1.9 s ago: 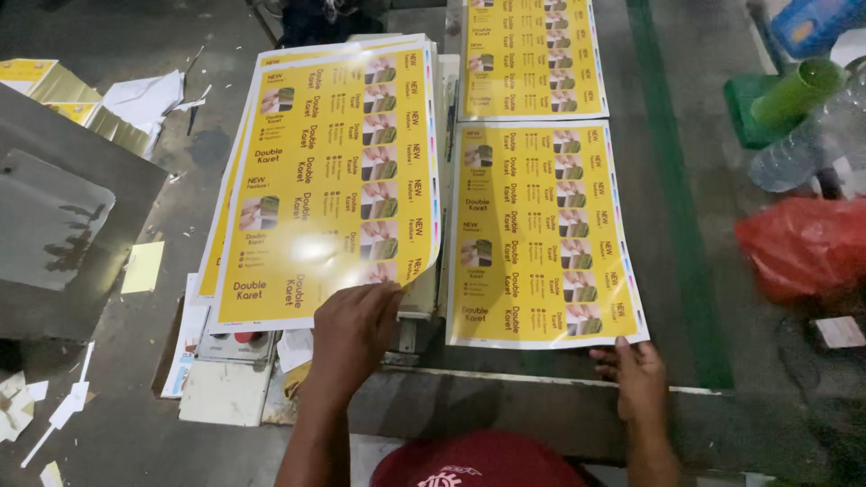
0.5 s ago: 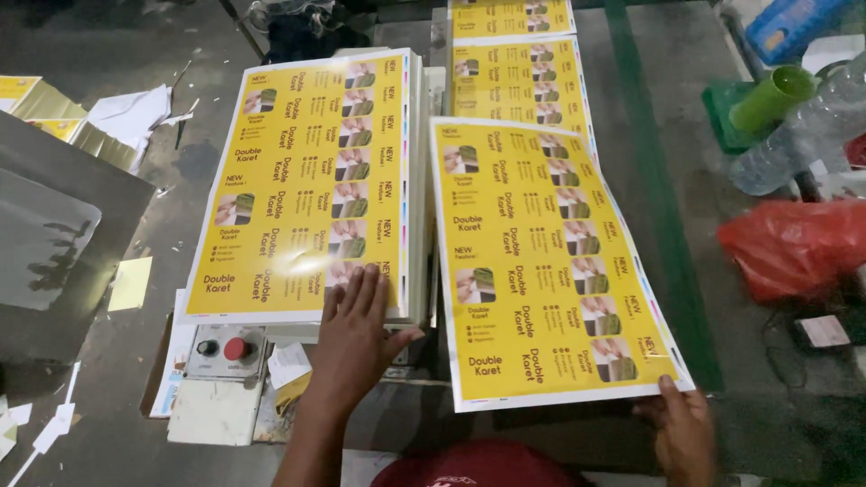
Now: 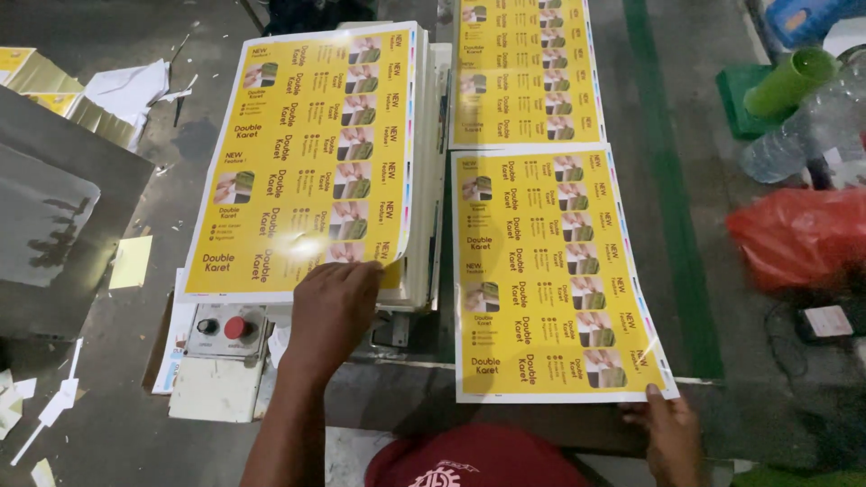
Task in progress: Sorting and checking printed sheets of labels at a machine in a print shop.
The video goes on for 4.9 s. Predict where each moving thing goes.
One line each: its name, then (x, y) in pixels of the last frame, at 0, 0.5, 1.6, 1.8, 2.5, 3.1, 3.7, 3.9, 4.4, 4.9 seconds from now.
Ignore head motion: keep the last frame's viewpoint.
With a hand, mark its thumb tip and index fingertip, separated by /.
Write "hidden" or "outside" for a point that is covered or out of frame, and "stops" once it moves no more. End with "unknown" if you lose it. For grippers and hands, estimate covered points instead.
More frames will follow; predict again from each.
yellow label sheet: (552, 275) (532, 223) (538, 88) (538, 88) (538, 88) (538, 88) (538, 88) (538, 88) hidden hidden
yellow label sheet: (314, 162) (322, 185) (495, 266) (546, 269) (541, 269) (543, 126) stops
yellow label sheet: hidden hidden (299, 171) (299, 171) (309, 167) (313, 192) (454, 233) (502, 251) (554, 279) (528, 259)
yellow label sheet: hidden hidden hidden hidden hidden hidden (294, 169) (294, 169) (307, 166) (319, 192)
left hand: (374, 281)/(375, 271) (395, 293)/(393, 285) (412, 289)/(409, 270) (401, 301)/(363, 256) (355, 278)/(352, 276) (379, 307)/(384, 293) (501, 346)/(501, 319) (425, 299)/(427, 273) (370, 301)/(366, 275) (389, 292)/(387, 289)
right hand: (654, 390)/(647, 387) (617, 330)/(612, 328) (619, 375)/(614, 365) (650, 388)/(643, 382) (621, 391)/(618, 385) (596, 352)/(599, 332) (572, 355)/(564, 347) (609, 364)/(604, 355) (648, 395)/(645, 391) (613, 378)/(610, 371)

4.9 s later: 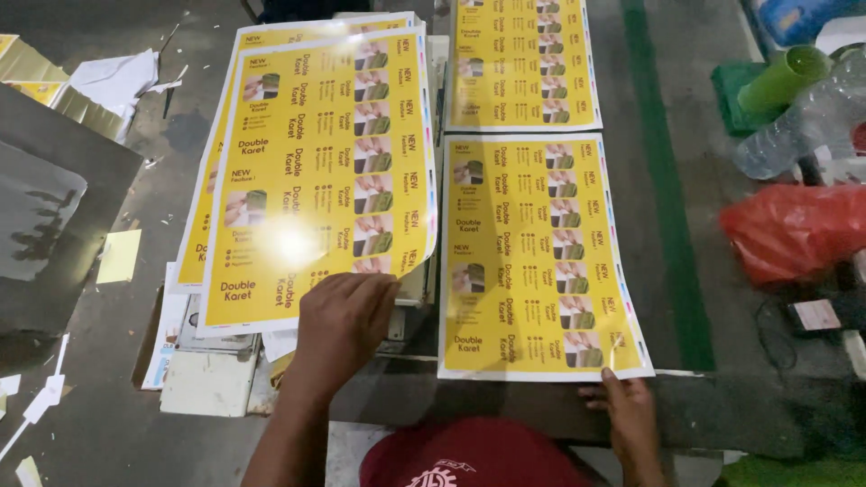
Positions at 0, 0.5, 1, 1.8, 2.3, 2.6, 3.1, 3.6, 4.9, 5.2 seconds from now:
yellow label sheet: (534, 254) (526, 69) (526, 69) (526, 69) (526, 69) (526, 69) (526, 69) (526, 69) hidden hidden
yellow label sheet: (325, 183) (342, 209) (431, 241) (563, 271) (565, 262) (566, 254) (517, 193) outside stops
yellow label sheet: hidden (222, 161) (222, 161) (222, 161) (300, 157) (313, 184) (302, 179) (295, 201) (528, 252) (511, 217)
yellow label sheet: hidden hidden hidden hidden hidden hidden hidden (200, 158) (310, 154) (308, 151)
left hand: (391, 286)/(389, 283) (434, 325)/(433, 317) (545, 381)/(550, 371) (388, 293)/(371, 263) (349, 255)/(350, 255) (360, 280)/(357, 276) (366, 285)/(368, 282) (412, 311)/(415, 296) (361, 296)/(366, 272) (361, 292)/(361, 283)
right hand: (608, 374)/(605, 367) (595, 353)/(597, 334) (549, 363)/(545, 341) (651, 393)/(651, 385) (631, 386)/(629, 378) (639, 376)/(636, 363) (593, 287)/(595, 280) (558, 281)/(560, 264) (651, 362)/(651, 349) (619, 331)/(616, 330)

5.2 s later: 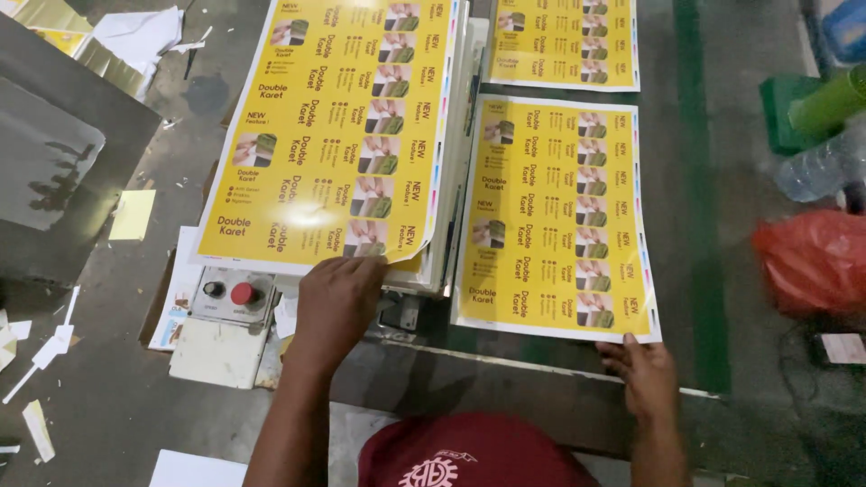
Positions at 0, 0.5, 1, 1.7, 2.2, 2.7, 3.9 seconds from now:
yellow label sheet: (558, 216) (560, 29) stops
yellow label sheet: (341, 129) (325, 131) (408, 193) (516, 217) (578, 243) (576, 192) (585, 55)
yellow label sheet: hidden hidden (319, 140) (319, 140) (319, 140) (328, 133) (441, 168)
left hand: (379, 276)/(380, 267) (380, 270)/(382, 255) (528, 370)/(533, 344) (414, 292)/(410, 259) (380, 278)/(390, 249) (384, 281)/(380, 276) (534, 344)/(536, 313)
right hand: (632, 338)/(628, 337) (615, 297)/(627, 285) (549, 323)/(545, 294) (611, 333)/(603, 326) (641, 369)/(641, 360) (628, 315)/(626, 305) (548, 304)/(536, 283)

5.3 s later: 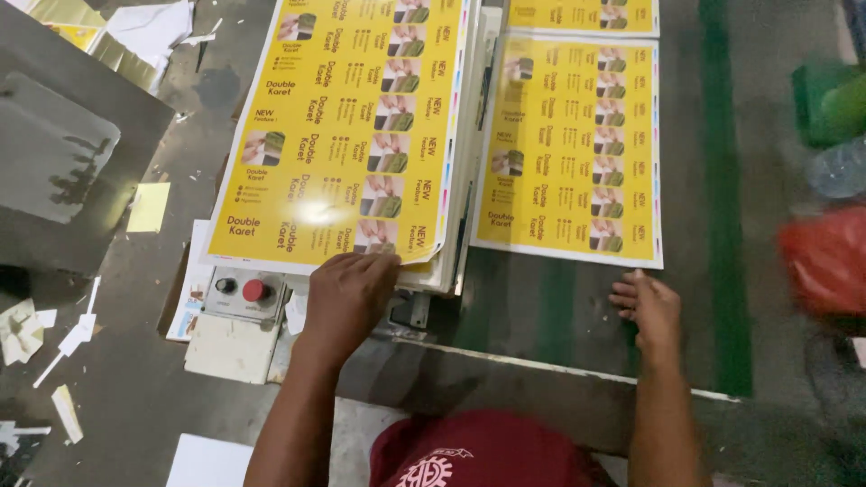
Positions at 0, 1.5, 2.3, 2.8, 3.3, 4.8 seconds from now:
yellow label sheet: (345, 129) (392, 158) (587, 179) (579, 112) outside outside
yellow label sheet: hidden hidden (356, 138) (355, 133) (430, 156) (647, 25)
yellow label sheet: hidden hidden hidden hidden (265, 142) (351, 144)
left hand: (393, 266)/(398, 264) (448, 257)/(450, 251) (396, 293)/(393, 260) (380, 270)/(374, 267) (516, 322)/(518, 296) (379, 264)/(375, 258)
right hand: (640, 272)/(632, 279) (521, 273)/(489, 262) (646, 284)/(643, 275) (633, 203)/(628, 201) (534, 325)/(525, 302) (641, 295)/(649, 281)

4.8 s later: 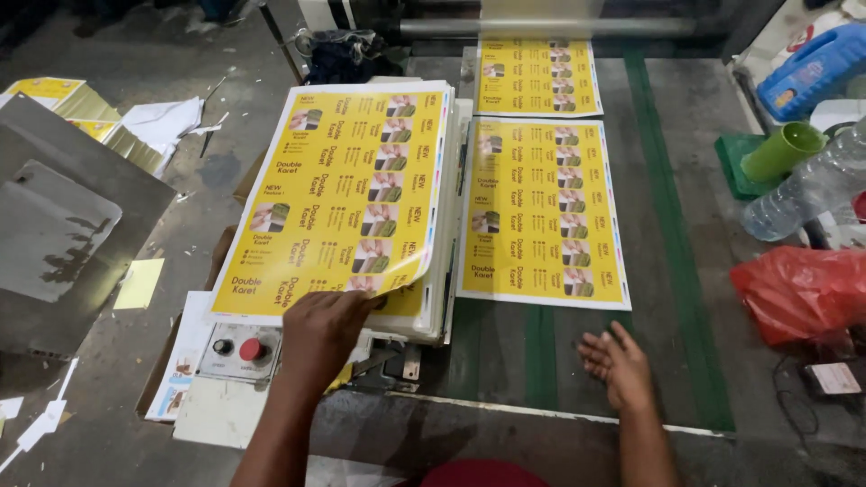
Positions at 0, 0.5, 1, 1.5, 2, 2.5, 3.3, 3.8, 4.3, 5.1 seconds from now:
yellow label sheet: (345, 200) (395, 238) (522, 269) (558, 293) (540, 238) (539, 121) stops
yellow label sheet: hidden (266, 211) (266, 211) (347, 199) (343, 209) (325, 198) (526, 288) (555, 292) (543, 244) (556, 172)
yellow label sheet: hidden hidden hidden hidden hidden (375, 237) (375, 237) (342, 209) (337, 209) (443, 240)
left hand: (366, 304)/(363, 299) (487, 356)/(482, 339) (417, 338)/(400, 298) (372, 319)/(371, 312) (364, 330)/(367, 328) (294, 293)/(301, 310) (417, 372)/(395, 309) (370, 329)/(368, 319) (332, 308)/(335, 305) (515, 399)/(515, 368)
right hand: (608, 337)/(614, 325) (520, 382)/(513, 350) (630, 390)/(623, 383) (649, 419)/(646, 418) (615, 330)/(611, 329) (588, 354)/(588, 334) (659, 404)/(650, 395) (656, 418)/(655, 409) (626, 346)/(634, 340) (564, 375)/(553, 341)

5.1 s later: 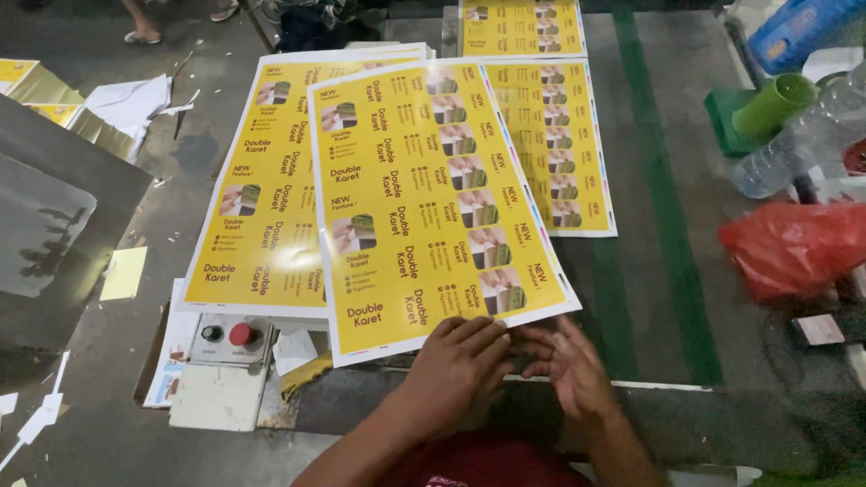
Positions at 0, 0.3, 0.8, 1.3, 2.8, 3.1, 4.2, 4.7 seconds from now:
yellow label sheet: (426, 210) (431, 205) (547, 250) (564, 242) (528, 95) stops
yellow label sheet: (271, 187) (271, 187) (271, 187) (316, 174) (401, 188) (408, 184) (543, 210) (528, 145)
yellow label sheet: hidden hidden hidden hidden (256, 194) (256, 194) (317, 182) (310, 183)
left hand: (508, 369)/(507, 338) (494, 377)/(497, 339) (380, 330)/(370, 288) (357, 297)/(356, 287) (490, 356)/(483, 323) (457, 329)/(447, 292) (373, 326)/(371, 307) (352, 300)/(348, 292)
right hand: (557, 341)/(545, 308) (540, 320)/(532, 306) (651, 375)/(647, 363) (640, 358)/(639, 346) (550, 322)/(549, 288) (540, 311)/(515, 302) (605, 305)/(603, 301) (584, 218)/(581, 215)

